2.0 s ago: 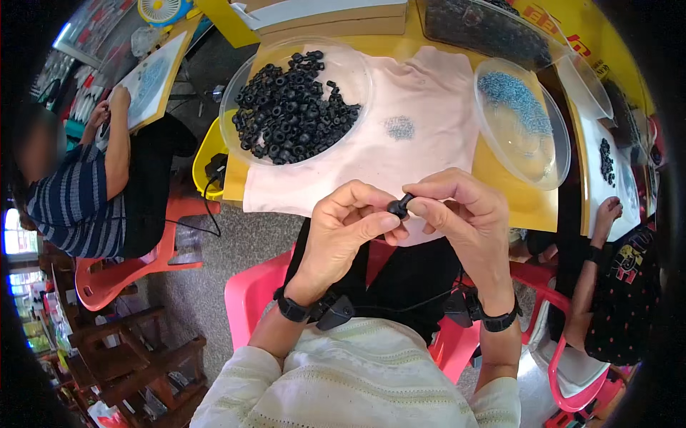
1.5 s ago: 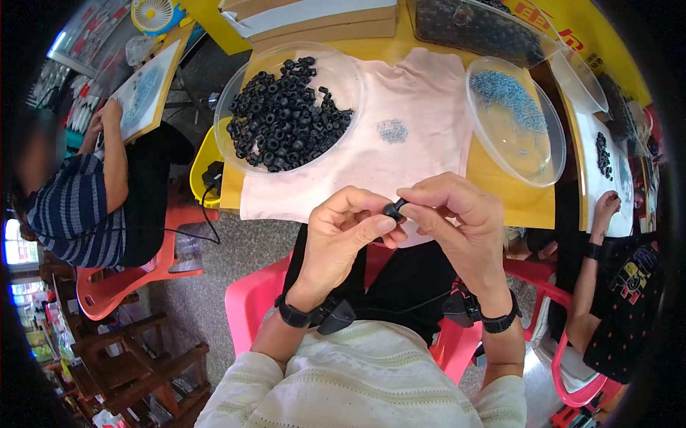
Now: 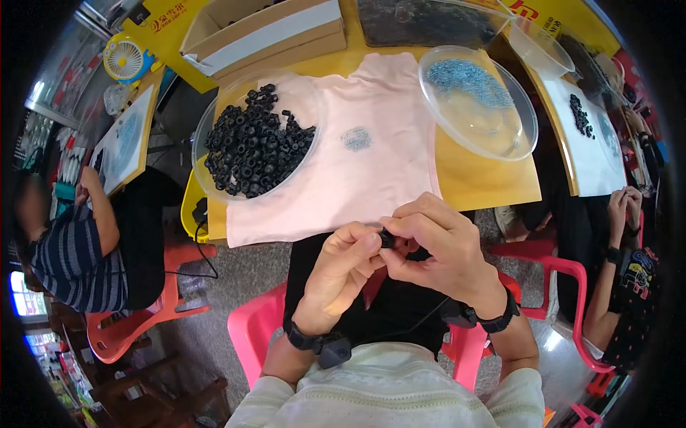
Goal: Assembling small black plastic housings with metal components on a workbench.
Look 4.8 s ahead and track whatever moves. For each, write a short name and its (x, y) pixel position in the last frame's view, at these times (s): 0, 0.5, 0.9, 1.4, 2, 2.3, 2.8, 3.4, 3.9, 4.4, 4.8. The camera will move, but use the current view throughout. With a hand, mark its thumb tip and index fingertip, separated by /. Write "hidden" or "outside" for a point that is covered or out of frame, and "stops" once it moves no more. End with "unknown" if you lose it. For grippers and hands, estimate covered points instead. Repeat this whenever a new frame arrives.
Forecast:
small black plastic housing: (386, 238) (396, 221) (395, 214) (372, 232) hidden hidden hidden hidden hidden hidden hidden
left hand: (365, 236)/(377, 241) (377, 214)/(385, 205) (379, 212)/(395, 208) (358, 228)/(377, 223) (284, 167)/(289, 134) (299, 167)/(306, 153) (219, 183)/(209, 182) (218, 186)/(216, 173) (215, 194)/(215, 183) (223, 173)/(200, 153) (286, 152)/(288, 132)
right hand: (387, 250)/(391, 225) (401, 233)/(403, 206) (395, 228)/(402, 195) (379, 242)/(387, 229) (446, 5)/outside (328, 141)/(330, 132) (319, 128)/(332, 109) (336, 114)/(333, 100) (327, 134)/(328, 121) (349, 112)/(349, 103) (380, 139)/(378, 133)

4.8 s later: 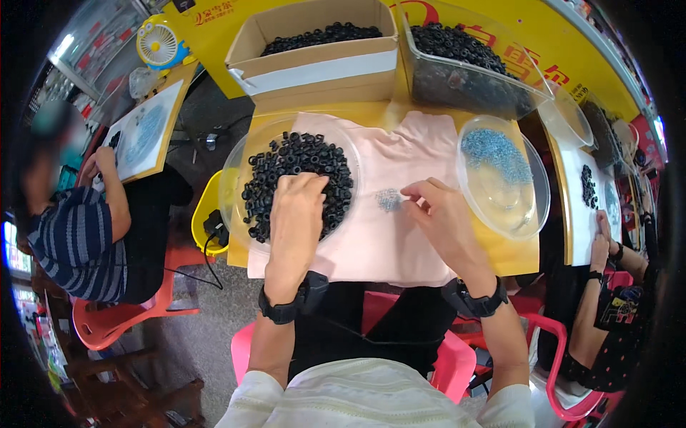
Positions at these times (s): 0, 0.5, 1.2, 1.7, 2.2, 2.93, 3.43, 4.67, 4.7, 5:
left hand: (320, 198)/(325, 179) (335, 203)/(334, 186) (325, 197)/(322, 183) (324, 206)/(324, 194) (351, 213)/(353, 202) (391, 215)/(390, 194) (393, 208)/(391, 199) (394, 207)/(388, 211) (393, 207)/(387, 211) (389, 208)/(388, 205)
right hand: (411, 202)/(409, 195) (417, 190)/(417, 185) (413, 194)/(402, 184) (423, 206)/(422, 198) (402, 204)/(404, 197) (411, 202)/(409, 195) (413, 200)/(410, 200) (409, 211)/(410, 201) stops

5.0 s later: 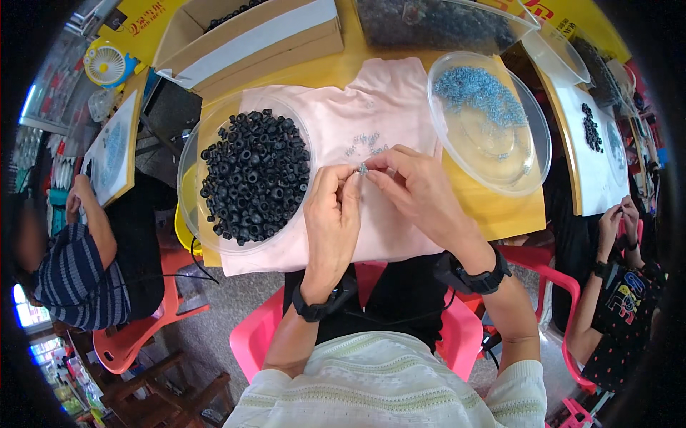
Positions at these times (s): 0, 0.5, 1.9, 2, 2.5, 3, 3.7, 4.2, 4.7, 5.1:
tangled clump of small metal springs: (362, 169) (362, 168) (363, 185) (362, 189) (373, 176) (369, 180) (370, 180) (379, 187) (378, 181) (376, 181)
left hand: (355, 176)/(355, 172) (354, 177)/(354, 172) (356, 176)/(356, 190) (355, 176)/(354, 189) (366, 182)/(366, 174) (362, 182)/(366, 180) (368, 185)/(366, 181) (372, 185)/(372, 181) (370, 185)/(370, 178) (375, 189)/(372, 177)
right hand: (376, 175)/(375, 169) (374, 176)/(374, 168) (375, 190)/(380, 185) (375, 192)/(382, 187) (384, 186)/(389, 178) (388, 184)/(386, 171) (384, 188)/(384, 181) (387, 184)/(385, 184) (389, 182)/(384, 181) (386, 182)/(382, 179)

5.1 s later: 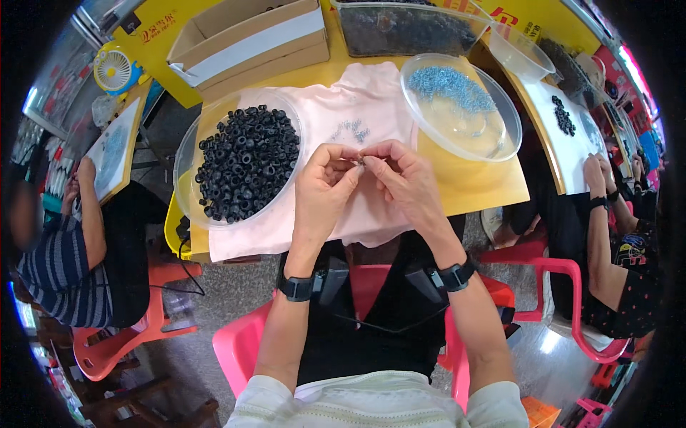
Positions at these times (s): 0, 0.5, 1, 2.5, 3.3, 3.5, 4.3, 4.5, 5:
left hand: (359, 167)/(356, 157) (358, 161)/(356, 154) (358, 160)/(358, 150) (362, 158)/(359, 151) (355, 166)/(353, 166) (355, 170)/(354, 174) (350, 174)/(352, 164) (353, 175)/(356, 169) (356, 177)/(356, 172)
right hand: (369, 160)/(365, 160) (370, 156)/(369, 155) (369, 156)/(370, 154) (372, 151)/(374, 153) (367, 172)/(369, 170) (369, 172)/(370, 168) (362, 176)/(367, 168) (368, 171)/(370, 168) (369, 173)/(373, 172)

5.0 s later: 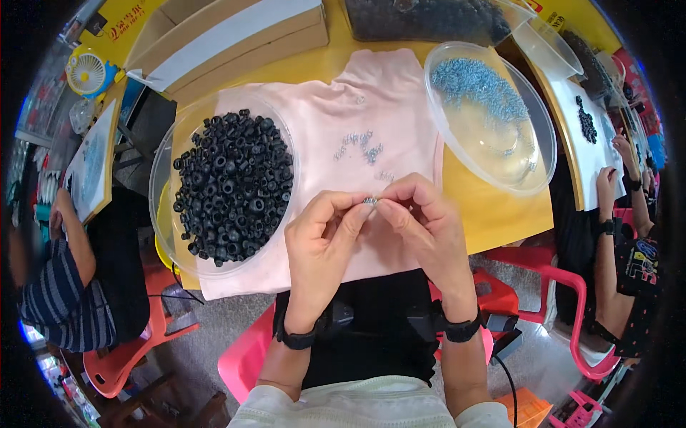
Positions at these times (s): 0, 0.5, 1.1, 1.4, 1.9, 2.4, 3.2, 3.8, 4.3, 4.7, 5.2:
tangled clump of small metal springs: (371, 201) (370, 208) (368, 205) (370, 207) (373, 201) (361, 201) (365, 196) (370, 185) (373, 176) (373, 176) (374, 183)
left hand: (366, 209)/(365, 201) (363, 202)/(361, 211) (357, 200)/(361, 197) (362, 201)/(363, 199) (362, 208)/(367, 190) (349, 197)/(358, 205) (360, 192)/(362, 210) (357, 202)/(358, 179) (364, 190)/(362, 171) (362, 180)/(360, 170) (360, 194)/(362, 180)
right hand: (382, 205)/(387, 202) (379, 209)/(383, 204) (378, 211)/(381, 202) (380, 208)/(382, 201) (385, 198)/(386, 200) (378, 208)/(381, 198) (375, 207)/(379, 197) (381, 203)/(383, 194) (402, 186)/(406, 173) (394, 174)/(399, 168) (378, 191)/(381, 189)

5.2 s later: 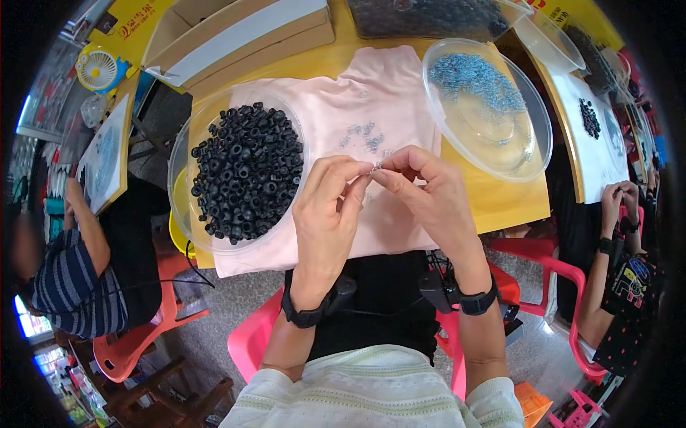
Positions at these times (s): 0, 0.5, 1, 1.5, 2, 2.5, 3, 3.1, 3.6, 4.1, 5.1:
tangled clump of small metal springs: (376, 168) (371, 178) (367, 178) (357, 171) (351, 170) hidden hidden hidden hidden hidden hidden
tangled clump of small metal springs: (374, 143) (374, 143) (374, 143) (374, 143) (375, 142) (375, 147) (379, 146) (378, 146) (366, 154) (369, 157) (358, 152)
left hand: (363, 178)/(365, 166) (363, 188)/(365, 174) (359, 181)/(362, 176) (355, 177)/(354, 170) (350, 179)/(344, 158) (372, 156)/(365, 145) (370, 148)/(365, 147) (365, 148)/(366, 151) (362, 161)/(362, 159) (364, 168)/(362, 159) (358, 158)/(353, 149)
right hand: (380, 175)/(383, 173) (381, 177)/(379, 182) (377, 184)/(379, 181) (391, 177)/(393, 166) (394, 144)/(389, 136) (389, 144)/(390, 141) (393, 150)/(394, 142) (391, 154)/(391, 143) (392, 148)/(392, 141) (382, 154)/(378, 165) (394, 171)/(394, 162)

